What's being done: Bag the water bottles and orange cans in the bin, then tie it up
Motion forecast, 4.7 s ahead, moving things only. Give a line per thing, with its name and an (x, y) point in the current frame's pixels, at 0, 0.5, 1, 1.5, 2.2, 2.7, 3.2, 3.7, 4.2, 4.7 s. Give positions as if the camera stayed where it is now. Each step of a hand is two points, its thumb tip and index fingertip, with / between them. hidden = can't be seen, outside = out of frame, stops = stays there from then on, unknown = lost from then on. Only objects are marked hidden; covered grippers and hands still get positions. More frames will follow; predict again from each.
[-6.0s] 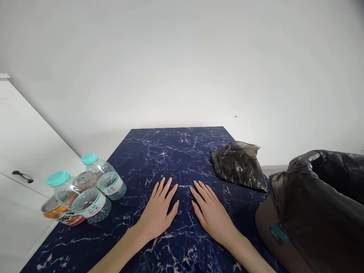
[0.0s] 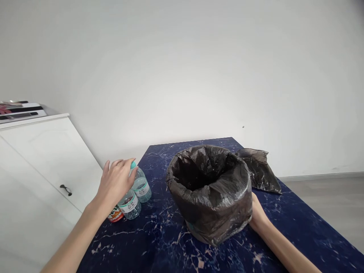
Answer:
gray waste bin: (210, 197) (207, 197) (206, 199) (208, 201) (208, 201) (213, 201) (215, 203) (212, 200) (206, 202) (207, 209)
black bin liner bag: (209, 191) (207, 191) (205, 194) (207, 196) (208, 198) (213, 196) (217, 196) (213, 196) (206, 197) (212, 199)
water bottle with teal cap: (140, 184) (148, 147) (190, 151) (208, 166) (197, 178) stops
water bottle with teal cap: (129, 203) (129, 203) (129, 203) (129, 203) (129, 203) (129, 203) (132, 198) (140, 183) (184, 139) (212, 169)
left hand: (136, 167)/(136, 161) (141, 143)/(138, 129) (187, 121)/(182, 88) (214, 151)/(214, 131) (178, 144)/(182, 138) (132, 165)/(119, 155) (138, 171)/(138, 166) (147, 171)/(148, 172) (169, 99)/(185, 112) (234, 147)/(228, 148)
right hand: (230, 195)/(235, 194) (245, 184)/(241, 186) (243, 184)/(242, 185) (242, 185)/(239, 184) (241, 186)/(240, 186) (241, 190)/(240, 192) (242, 190)/(242, 192) (239, 190)/(239, 191) (236, 187)/(236, 186) (237, 184)/(233, 182)

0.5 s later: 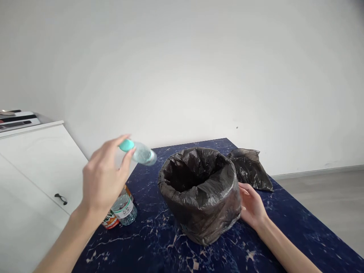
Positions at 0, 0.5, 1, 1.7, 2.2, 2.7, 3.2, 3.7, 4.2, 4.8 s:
gray waste bin: (201, 199) (200, 201) (201, 203) (202, 202) (208, 203) (210, 204) (207, 202) (201, 204) (202, 210) (201, 211)
black bin liner bag: (200, 193) (199, 196) (201, 198) (202, 199) (207, 198) (212, 198) (208, 197) (201, 199) (206, 201) (215, 196)
water bottle with teal cap: (140, 152) (178, 155) (199, 168) (187, 181) stops
water bottle with teal cap: (123, 207) (123, 207) (123, 207) (123, 207) (123, 207) (127, 204) (134, 188) (169, 145) (203, 171) (203, 178)
left hand: (132, 150)/(129, 136) (171, 128)/(166, 97) (203, 154)/(203, 135) (169, 149)/(173, 143) (126, 171)/(113, 161) (132, 176)/(132, 171) (140, 176)/(141, 177) (151, 110)/(167, 121) (219, 150)/(215, 151) (199, 145)/(202, 148)
right hand: (236, 184)/(232, 187) (234, 184)/(234, 185) (234, 186)/(231, 185) (233, 187)/(232, 187) (233, 190)/(233, 193) (235, 190)/(235, 192) (232, 190)/(232, 192) (229, 188)/(229, 187) (229, 185)/(226, 183) (232, 183)/(228, 181)

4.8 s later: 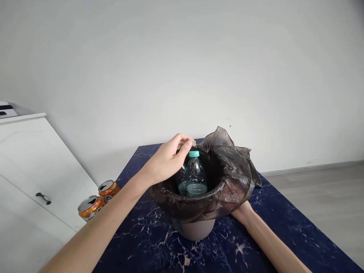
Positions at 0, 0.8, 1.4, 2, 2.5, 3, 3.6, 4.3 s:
orange soda can: (92, 209) (92, 209) (92, 209) (89, 221) (126, 200) (172, 174) (184, 192) (184, 192)
orange soda can: (109, 190) (109, 190) (109, 190) (109, 190) (109, 190) (109, 190) (109, 190) (114, 196)
left hand: (193, 142)/(195, 145) (161, 141)/(172, 151) (113, 184)/(102, 179) (100, 212)/(92, 202) unknown
right hand: (224, 181)/(220, 178) (230, 180)/(224, 178) (230, 183)/(228, 181) (229, 183)/(227, 181) (228, 182)/(224, 179) (225, 180)/(219, 177) (226, 182)/(221, 177) (225, 184)/(223, 183)

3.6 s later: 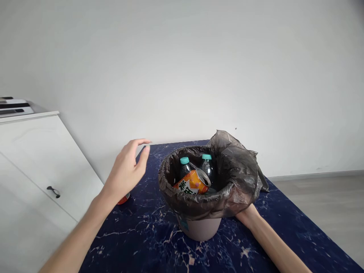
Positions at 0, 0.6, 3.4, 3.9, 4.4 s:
gray waste bin: (198, 209) (199, 210) hidden (196, 182) (196, 182)
black bin liner bag: (213, 194) (215, 195) hidden (221, 187) (220, 179)
orange soda can: (123, 198) (122, 192) (188, 175) stops
left hand: (151, 148)/(150, 143) (134, 183)/(123, 175) (158, 148)/(158, 145) (153, 155)/(157, 151) (164, 156)/(171, 154)

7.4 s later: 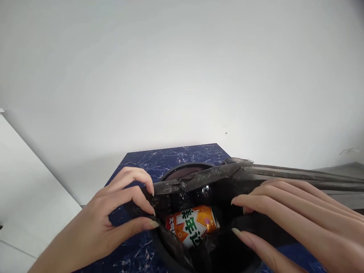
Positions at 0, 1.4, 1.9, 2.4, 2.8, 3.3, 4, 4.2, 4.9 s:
black bin liner bag: (216, 205) (216, 212) (216, 213) (211, 206) (214, 205) (214, 214) (209, 214) (209, 216) (208, 220)
left hand: (154, 214)/(147, 222) (153, 172)/(150, 181) (137, 157)/(135, 167) (136, 164)/(131, 180) (158, 171)/(159, 179) (160, 173)/(146, 186) (159, 183)/(132, 201) (163, 187)/(135, 208) (189, 180)/(171, 206)

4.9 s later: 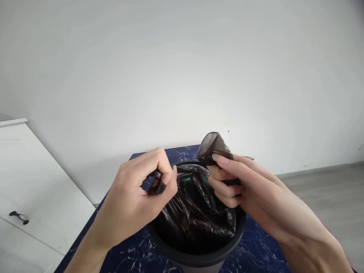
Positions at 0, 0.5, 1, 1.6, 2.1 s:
black bin liner bag: (196, 206) (225, 215) (225, 198) (211, 189) (214, 190)
left hand: (175, 171)/(157, 190) (206, 173)/(217, 199) (220, 183)/(189, 138) (224, 199)/(214, 153) (218, 198)/(220, 152)
right hand: (214, 155)/(232, 182) (196, 251)/(201, 224) (214, 178)/(247, 201) (215, 176)/(240, 201) (219, 176)/(210, 192)

